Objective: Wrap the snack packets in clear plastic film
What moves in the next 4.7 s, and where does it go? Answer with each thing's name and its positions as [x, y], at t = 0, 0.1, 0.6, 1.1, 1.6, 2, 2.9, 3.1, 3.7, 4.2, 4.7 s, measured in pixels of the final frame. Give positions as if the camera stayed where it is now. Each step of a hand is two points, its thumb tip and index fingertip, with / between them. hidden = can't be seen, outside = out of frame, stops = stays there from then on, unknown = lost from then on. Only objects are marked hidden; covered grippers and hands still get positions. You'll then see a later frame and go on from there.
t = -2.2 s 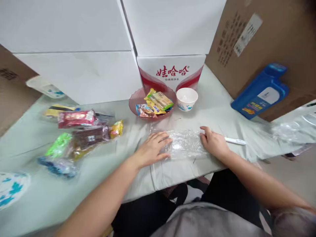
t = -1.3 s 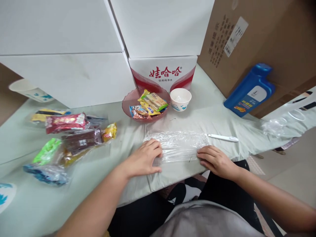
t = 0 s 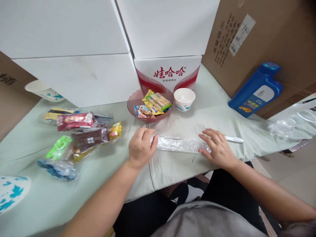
clear plastic film sheet: [179, 144] [178, 145] [187, 151] [186, 149] [186, 149] [182, 148] [183, 144] [181, 140] [180, 138] [174, 139] [183, 96]
left hand: [157, 136]/[156, 132] [167, 145]/[168, 137] [173, 158]/[175, 147] [180, 175]/[189, 165] [178, 175]/[187, 164] [178, 174]/[185, 162] [174, 162]/[180, 157] [174, 160]/[182, 149] [172, 155]/[179, 146] [167, 147]/[172, 145] [168, 150]/[172, 149]
right hand: [197, 150]/[197, 136] [190, 170]/[185, 143] [214, 169]/[205, 159] [199, 161]/[195, 164] [178, 133]/[178, 132] [182, 145]/[178, 140] [190, 163]/[184, 162] [187, 146]/[182, 146] [182, 131]/[182, 131] [180, 147]/[172, 139] [186, 96]/[183, 95]

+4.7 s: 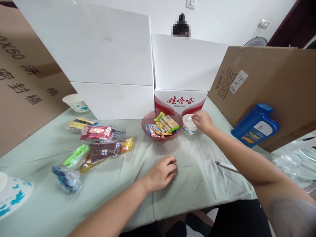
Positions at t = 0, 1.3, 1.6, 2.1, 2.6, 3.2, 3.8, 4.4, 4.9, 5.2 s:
brown snack packet: [105, 151] [121, 151] [180, 160] [187, 165] [186, 165] [178, 161] [183, 152] [184, 153] [187, 149] [189, 149]
clear plastic film sheet: hidden [118, 146] [179, 156] [188, 162] [186, 163] [174, 160] [178, 156] [185, 163] [188, 161] [187, 164]
white utility knife: [227, 167] [227, 167] [227, 167] [222, 164] [208, 161] [230, 166] stops
right hand: [193, 121]/[191, 120] [139, 154]/[127, 149] [192, 165]/[182, 159] [223, 165]/[220, 161] [210, 163]/[204, 158] [196, 154]/[193, 153] [198, 158]/[193, 153] [198, 170]/[199, 172] [197, 164]/[197, 160] [197, 172]/[199, 154]

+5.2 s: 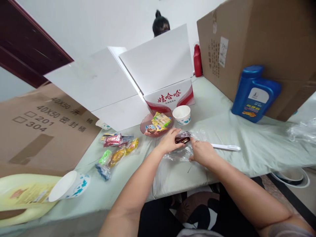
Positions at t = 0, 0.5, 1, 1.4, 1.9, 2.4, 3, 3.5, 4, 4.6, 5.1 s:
brown snack packet: [183, 138] [185, 142] [169, 145] [149, 121] [151, 127] stops
clear plastic film sheet: [180, 152] [186, 160] [177, 162] [175, 157] [176, 157] [176, 163] [177, 154] [178, 154] [178, 155] [174, 159] [174, 154]
left hand: [183, 145]/[180, 129] [184, 149]/[185, 140] [166, 150]/[169, 140] [146, 118]/[143, 115] [171, 191]/[169, 179] [149, 181]/[151, 181] [154, 152]/[155, 149] [173, 166]/[173, 152] [165, 177]/[163, 168] [152, 160]/[152, 161] [153, 154]/[151, 151]
right hand: [190, 158]/[192, 141] [189, 152]/[189, 142] [191, 156]/[190, 140] [190, 156]/[190, 142] [190, 167]/[186, 155] [210, 175]/[206, 180] [197, 140]/[196, 137] [188, 154]/[186, 148] [198, 167]/[198, 167] [199, 158]/[197, 160] [194, 145]/[196, 143]

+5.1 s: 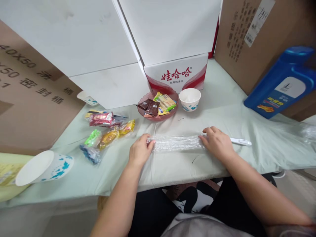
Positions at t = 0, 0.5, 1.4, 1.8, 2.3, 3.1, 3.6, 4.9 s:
clear plastic film sheet: [177, 143] [181, 144] [178, 144] [179, 148] [180, 146] [177, 154] [178, 156] [184, 148]
left hand: [152, 141]/[149, 136] [176, 160]/[175, 140] [178, 149]/[176, 151] [176, 147]/[168, 135] [173, 151]/[172, 143] [165, 150]/[165, 152] [177, 157]/[178, 155] [180, 163]/[188, 158]
right hand: [201, 136]/[203, 134] [190, 159]/[190, 138] [187, 163]/[183, 139] [189, 159]/[180, 149] [191, 156]/[181, 143] [191, 159]/[178, 152] [189, 162]/[178, 154] [187, 146]/[188, 147]

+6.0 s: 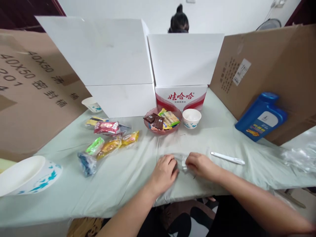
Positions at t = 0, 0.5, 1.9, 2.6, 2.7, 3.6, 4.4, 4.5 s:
white utility knife: [228, 158] [228, 158] [205, 146] [196, 161] [200, 159] [199, 179] stops
small yellow snack packet: [130, 138] [130, 138] [179, 159] [172, 159] [173, 157] [183, 159] [183, 161] [179, 161]
clear plastic film sheet: hidden hidden [175, 158] [169, 156] [171, 157] [186, 157] [183, 159] [174, 160]
left hand: [176, 169]/[178, 166] [179, 173]/[178, 167] [175, 165]/[173, 153] [173, 167]/[170, 149] [173, 167]/[170, 149] [170, 160]/[175, 159] [178, 168]/[181, 162] [166, 158]/[169, 158]
right hand: [190, 159]/[187, 162] [185, 116]/[186, 118] [199, 148]/[199, 146] [175, 164]/[172, 164] [178, 162]/[176, 162] [197, 153]/[195, 152] [188, 169]/[183, 167] [190, 167]/[186, 166]

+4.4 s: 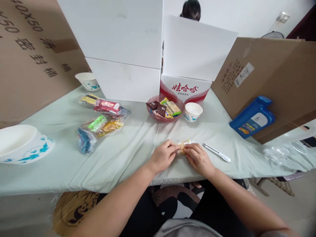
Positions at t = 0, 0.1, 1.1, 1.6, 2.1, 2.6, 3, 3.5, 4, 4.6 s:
small yellow snack packet: [182, 147] [179, 147] [183, 146] [176, 146] [172, 180] [203, 173] [220, 133] [170, 109] stops
clear plastic film sheet: [183, 145] [175, 145] [187, 141] [174, 138] [181, 152] [180, 155] [187, 155] [188, 159] [185, 154] [187, 153]
left hand: [177, 153]/[181, 148] [167, 143]/[169, 143] [176, 154]/[183, 151] [163, 142]/[165, 136] [166, 143]/[161, 141] [165, 145]/[161, 139] [165, 144]/[163, 138] [168, 146]/[169, 145] [176, 171]/[176, 165] [172, 173]/[174, 164]
right hand: [187, 154]/[183, 152] [189, 152]/[185, 151] [191, 122]/[190, 123] [180, 140]/[177, 132] [188, 188]/[177, 185] [217, 181]/[209, 180] [223, 143]/[221, 139] [169, 120]/[168, 116] [189, 155]/[188, 140] [221, 144]/[218, 140]

